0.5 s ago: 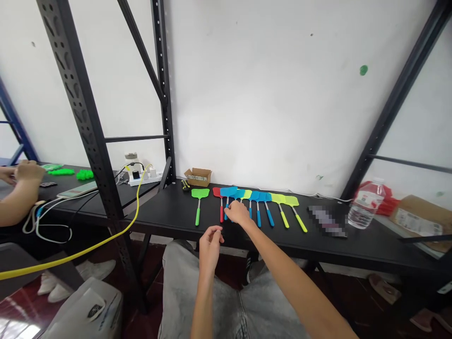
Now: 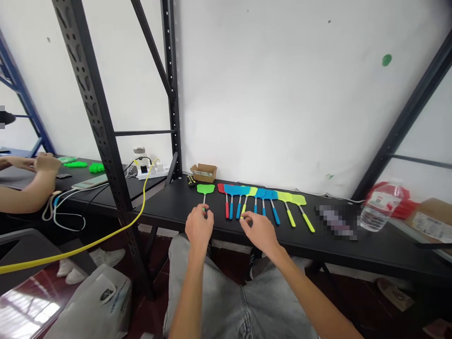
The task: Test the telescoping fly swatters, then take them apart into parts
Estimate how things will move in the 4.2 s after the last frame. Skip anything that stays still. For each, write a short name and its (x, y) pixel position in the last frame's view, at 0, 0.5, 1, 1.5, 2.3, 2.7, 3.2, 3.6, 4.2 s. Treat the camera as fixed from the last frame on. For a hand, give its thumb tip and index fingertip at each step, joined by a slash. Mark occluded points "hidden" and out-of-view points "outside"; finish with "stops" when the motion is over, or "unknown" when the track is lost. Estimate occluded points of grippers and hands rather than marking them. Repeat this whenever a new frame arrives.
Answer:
green fly swatter: (205, 198) (212, 199) (240, 199) (273, 224) (295, 231) (270, 242) (290, 237) (310, 236) (280, 220)
left hand: (208, 213)/(208, 209) (211, 210)/(209, 208) (239, 215)/(239, 210) (275, 229)/(277, 239) (294, 243)/(289, 260) (279, 231)/(281, 232) (297, 240)/(294, 254) (308, 249)/(300, 264) (282, 232)/(281, 245)
right hand: (243, 219)/(241, 217) (257, 224)/(251, 225) (262, 218)/(253, 218) (276, 216)/(269, 227) (309, 205)/(302, 212) (275, 222)/(269, 231) (308, 205)/(297, 211) (333, 202)/(323, 207) (280, 212)/(274, 225)

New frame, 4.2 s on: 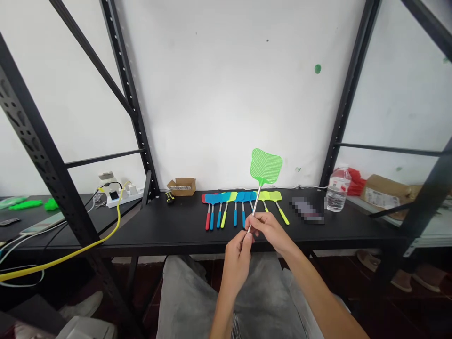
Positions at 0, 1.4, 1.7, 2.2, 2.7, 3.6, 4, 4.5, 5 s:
green fly swatter: (251, 222) (246, 212) (251, 220) (260, 211) (260, 219) (249, 218) (263, 212) (273, 209) (273, 212)
left hand: (251, 234)/(254, 247) (248, 239)/(249, 247) (248, 241)/(249, 253) (250, 242)/(246, 258) (234, 248)/(231, 260) (186, 235)/(198, 235) (213, 232)/(226, 236) (197, 236)/(196, 257) (181, 238)/(185, 255)
right hand: (246, 216)/(245, 230) (239, 219)/(237, 229) (247, 212)/(242, 223) (257, 205)/(253, 217) (273, 198)/(269, 204) (302, 193)/(296, 201) (269, 201)/(262, 210) (289, 193)/(285, 203) (307, 189)/(300, 196)

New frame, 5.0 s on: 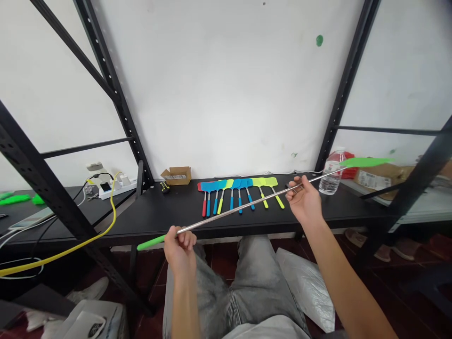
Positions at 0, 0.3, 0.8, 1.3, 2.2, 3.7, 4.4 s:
green fly swatter: (268, 197) (256, 206) (255, 213) (270, 210) (261, 209) (272, 203) (288, 206)
left hand: (176, 226)/(181, 242) (155, 237)/(163, 242) (154, 236)/(159, 253) (170, 229)/(177, 245) (195, 224)/(206, 240) (203, 224)/(208, 229) (236, 234)/(242, 240)
right hand: (303, 173)/(296, 180) (322, 175)/(316, 179) (335, 179)/(329, 184) (349, 183)/(337, 188) (318, 182)/(306, 190) (340, 172)/(333, 169) (344, 172)/(338, 169)

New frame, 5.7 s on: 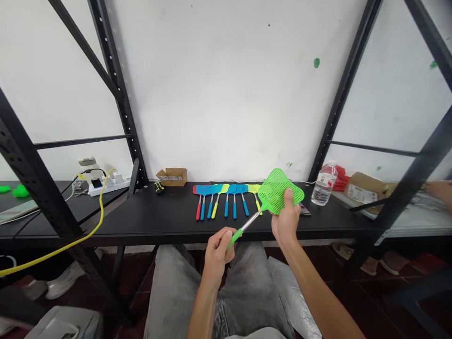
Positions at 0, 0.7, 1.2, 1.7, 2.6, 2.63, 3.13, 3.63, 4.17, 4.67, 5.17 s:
green fly swatter: (260, 213) (239, 198) (270, 196) (263, 194) (206, 197) (207, 197) (228, 185) (246, 188) (261, 178) (252, 198) (236, 199)
blue fly swatter: (204, 199) (204, 199) (205, 198) (206, 196) (178, 203) (178, 204) (174, 205) stops
red fly swatter: (200, 200) (200, 200) (200, 198) (201, 197) (175, 206) (174, 206) (170, 207) stops
blue fly swatter: (212, 198) (212, 198) (212, 197) (213, 195) (183, 202) (182, 202) (177, 204) stops
yellow fly swatter: (218, 198) (218, 198) (218, 198) (219, 194) (187, 200) (187, 200) (182, 203) stops
blue fly swatter: (227, 197) (227, 197) (227, 197) (227, 197) (191, 198) (191, 199) (185, 203) stops
blue fly swatter: (234, 197) (234, 197) (234, 197) (234, 197) (195, 197) (194, 197) (189, 204) stops
blue fly swatter: (243, 196) (243, 196) (243, 196) (243, 196) (198, 196) (197, 196) (193, 202) stops
yellow fly swatter: (256, 196) (256, 196) (256, 196) (252, 196) (202, 200) (202, 201) (198, 203) stops
yellow fly swatter: (269, 196) (269, 196) (269, 196) (245, 199) (206, 203) stops
left hand: (231, 230)/(239, 237) (242, 233)/(243, 226) (217, 208)/(213, 201) (227, 208)/(221, 197) (208, 216)/(205, 204) (210, 217)/(207, 204) (208, 218)/(208, 209) unknown
right hand: (291, 188)/(282, 187) (238, 213)/(234, 213) (271, 196)/(272, 196) (251, 200)/(253, 194) (203, 205)/(206, 202) (204, 205)/(207, 203) (225, 193)/(222, 197) (244, 185)/(244, 193) (259, 180)/(258, 181) (252, 197)/(251, 203) (242, 207)/(244, 215)

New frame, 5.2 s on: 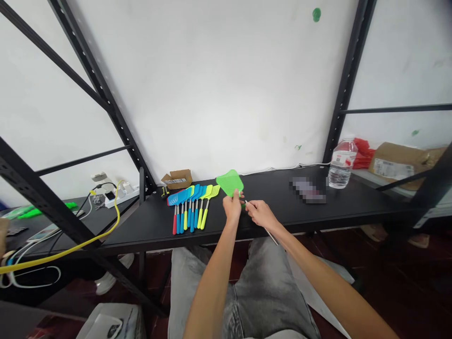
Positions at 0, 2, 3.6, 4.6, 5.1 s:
green fly swatter: (238, 196) (266, 193) stops
yellow fly swatter: (207, 203) (207, 203) (229, 181) (226, 200) (224, 205)
metal telescoping rod: hidden (281, 198) hidden (241, 202) (241, 202)
left hand: (237, 190)/(242, 195) (261, 198)/(253, 200) (234, 198)/(239, 211) (227, 200)/(237, 203) (228, 201)/(237, 208)
right hand: (245, 204)/(248, 212) (277, 183)/(275, 180) (232, 176)/(233, 183) (228, 203)/(230, 213) (227, 211)/(232, 220)

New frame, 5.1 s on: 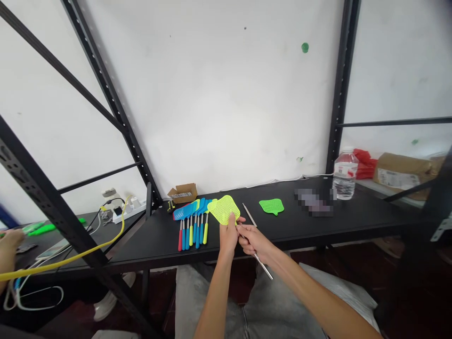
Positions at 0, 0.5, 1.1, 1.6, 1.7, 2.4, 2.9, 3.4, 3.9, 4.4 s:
yellow fly swatter: (207, 218) (207, 218) (207, 218) (207, 218) (207, 218) (207, 215) (213, 212) (251, 192) (266, 186) (238, 212)
yellow fly swatter: (232, 218) (201, 211) (196, 216) (205, 216) (212, 217) (264, 207) stops
metal telescoping rod: hidden (262, 237) (256, 214) (246, 219) (247, 218) (260, 212) stops
left hand: (234, 214)/(244, 220) (214, 210)/(224, 218) (215, 217)/(225, 223) (225, 217)/(230, 228) (229, 219)/(233, 230) (208, 225)/(203, 225) (212, 221)/(210, 225) (250, 214)/(248, 215) (230, 222)/(233, 230) (222, 218)/(220, 214)
right hand: (235, 224)/(239, 234) (249, 206)/(251, 221) (246, 196)/(247, 199) (241, 202)/(241, 198) (232, 205)/(230, 201) (273, 204)/(273, 200) (272, 203)/(271, 203) (249, 194)/(244, 202) (264, 186)/(263, 186) (237, 214)/(239, 222)

